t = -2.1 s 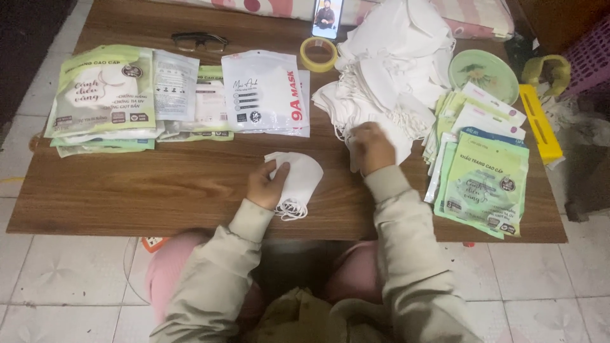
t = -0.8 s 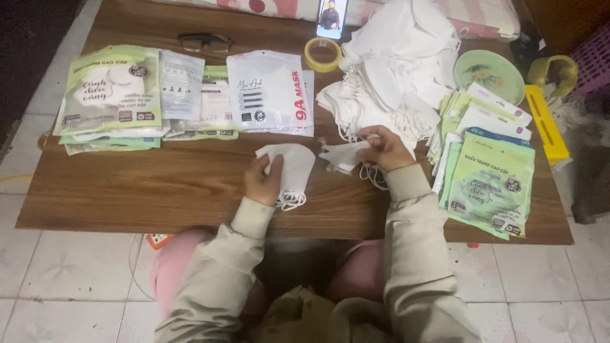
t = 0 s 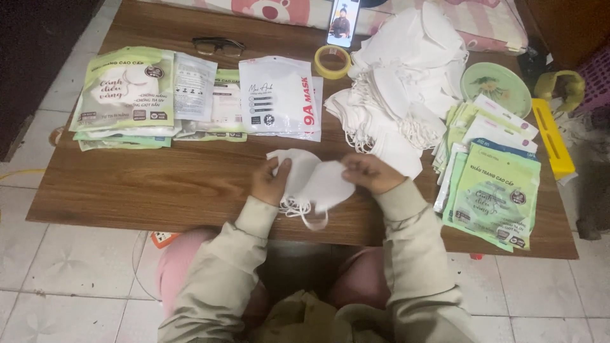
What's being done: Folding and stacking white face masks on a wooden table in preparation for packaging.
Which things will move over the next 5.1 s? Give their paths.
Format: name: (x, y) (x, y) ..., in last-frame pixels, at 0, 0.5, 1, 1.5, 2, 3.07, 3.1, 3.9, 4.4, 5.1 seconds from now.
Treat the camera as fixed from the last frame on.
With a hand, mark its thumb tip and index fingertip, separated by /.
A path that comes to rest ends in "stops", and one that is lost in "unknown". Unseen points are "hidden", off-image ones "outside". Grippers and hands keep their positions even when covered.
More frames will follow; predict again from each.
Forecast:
stack of white face masks: (297, 177) (308, 187) (311, 184) (311, 186) (309, 184) (299, 175) (297, 174) (309, 174) (311, 171) (316, 191)
single white face mask: hidden hidden (386, 154) (392, 156) (392, 163) (303, 172) (303, 172) hidden hidden hidden
left hand: (290, 160)/(291, 158) (310, 163)/(307, 165) (306, 165)/(304, 164) (305, 167)/(303, 165) (303, 167)/(303, 164) (288, 153)/(288, 153) (282, 151)/(283, 151) (278, 156)/(282, 157) (259, 149)/(267, 157) (318, 186)/(316, 178)
right hand: (338, 174)/(334, 168) (323, 170)/(320, 169) (395, 154)/(396, 144) (391, 164)/(410, 140) (399, 156)/(406, 147) (327, 164)/(315, 145) (326, 165)/(313, 144) (312, 180)/(315, 175) (319, 157)/(319, 162) (319, 197)/(309, 164)

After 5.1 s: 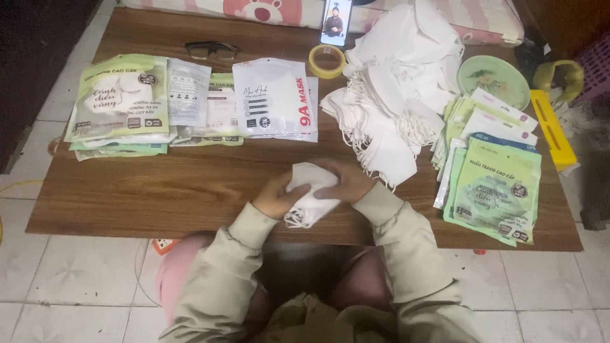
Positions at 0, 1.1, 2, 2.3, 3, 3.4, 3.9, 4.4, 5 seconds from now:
stack of white face masks: (311, 192) (288, 197) (289, 196) (291, 197) stops
left hand: (313, 188)/(311, 179) (270, 152)/(284, 158) (275, 155)/(293, 157) (278, 152)/(298, 155) (274, 155)/(289, 161) (277, 151)/(289, 159) (273, 151)/(286, 155) (272, 155)/(283, 157) (272, 153)/(288, 160)
right hand: (315, 199)/(304, 166) (304, 193)/(298, 173) (301, 185)/(296, 175) (298, 190)/(296, 178) (306, 185)/(299, 169) (303, 189)/(301, 174) (305, 180)/(298, 171) (300, 188)/(301, 158) (301, 188)/(300, 170)

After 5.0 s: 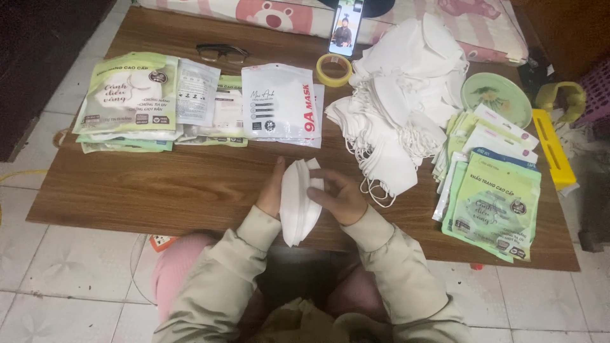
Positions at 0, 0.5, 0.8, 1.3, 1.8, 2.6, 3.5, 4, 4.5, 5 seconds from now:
right hand: (307, 190)/(308, 172) (302, 200)/(305, 176) (303, 196)/(304, 176) (302, 197)/(305, 174) (307, 188)/(306, 171) (306, 191)/(307, 173) (305, 195)/(307, 172) (310, 181)/(307, 168) stops

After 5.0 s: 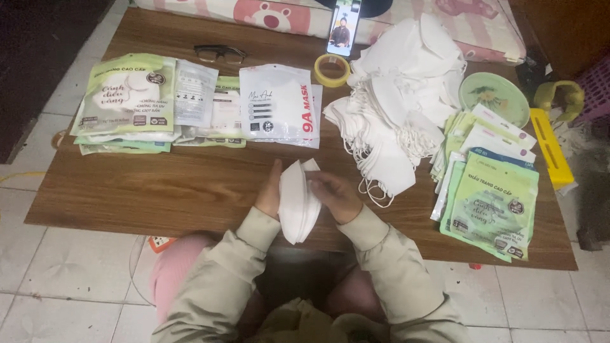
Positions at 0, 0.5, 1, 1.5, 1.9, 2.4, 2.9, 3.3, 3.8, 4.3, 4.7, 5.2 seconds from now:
stack of white face masks: (298, 201) (299, 201) (300, 199) (308, 190) (315, 187) (324, 187) (213, 147) (198, 152) (179, 160) (220, 159) (311, 212) (374, 168)
light green mask pouch: (494, 204) (494, 204) (494, 204) (494, 204) (494, 204) (494, 204) (496, 205) (509, 192) (411, 168) (277, 201) stops
left hand: (284, 156)/(292, 166) (279, 160)/(291, 168) (285, 157)/(279, 165) (325, 197)/(296, 149) (305, 201)/(300, 186) (308, 200)/(307, 182) (231, 164)/(225, 153) (214, 170)/(210, 159) (198, 174)/(189, 165) (231, 172)/(219, 165) (309, 230)/(298, 196) (329, 220)/(307, 187)
right hand: (307, 181)/(303, 173) (302, 186)/(306, 160) (300, 194)/(309, 153) (309, 198)/(317, 175) (317, 201)/(326, 178) (348, 206)/(353, 180) (459, 241)/(457, 209) (475, 222)/(469, 204) (400, 178)/(404, 176) (287, 175)/(275, 164) (312, 216)/(300, 205) (361, 173)/(377, 158)

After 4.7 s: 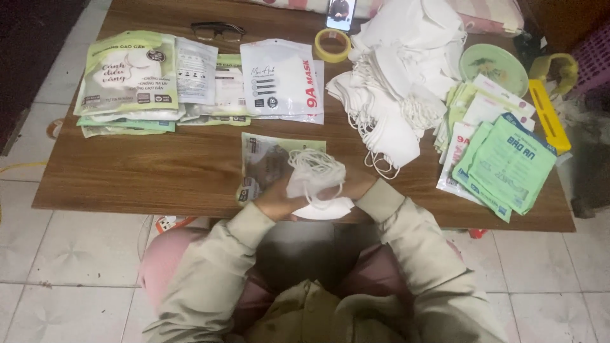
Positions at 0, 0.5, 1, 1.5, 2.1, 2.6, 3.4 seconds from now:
stack of white face masks: (317, 184) (376, 140) (375, 130) (368, 141) (318, 175) (310, 178) (306, 220)
light green mask pouch: (281, 170) (282, 172) (275, 169) (265, 168) (269, 179) (267, 179) (316, 211)
left hand: (316, 202)/(303, 171) (335, 193)/(311, 162) (316, 194)/(310, 162) (293, 186)/(287, 187) (303, 175)/(296, 168) (295, 164)/(290, 166) (317, 187)/(296, 157)
right hand: (319, 186)/(307, 178) (364, 145)/(378, 130) (360, 126)/(378, 108) (350, 142)/(362, 121) (316, 181)/(321, 166) (304, 183)/(304, 172) (339, 163)/(334, 157)

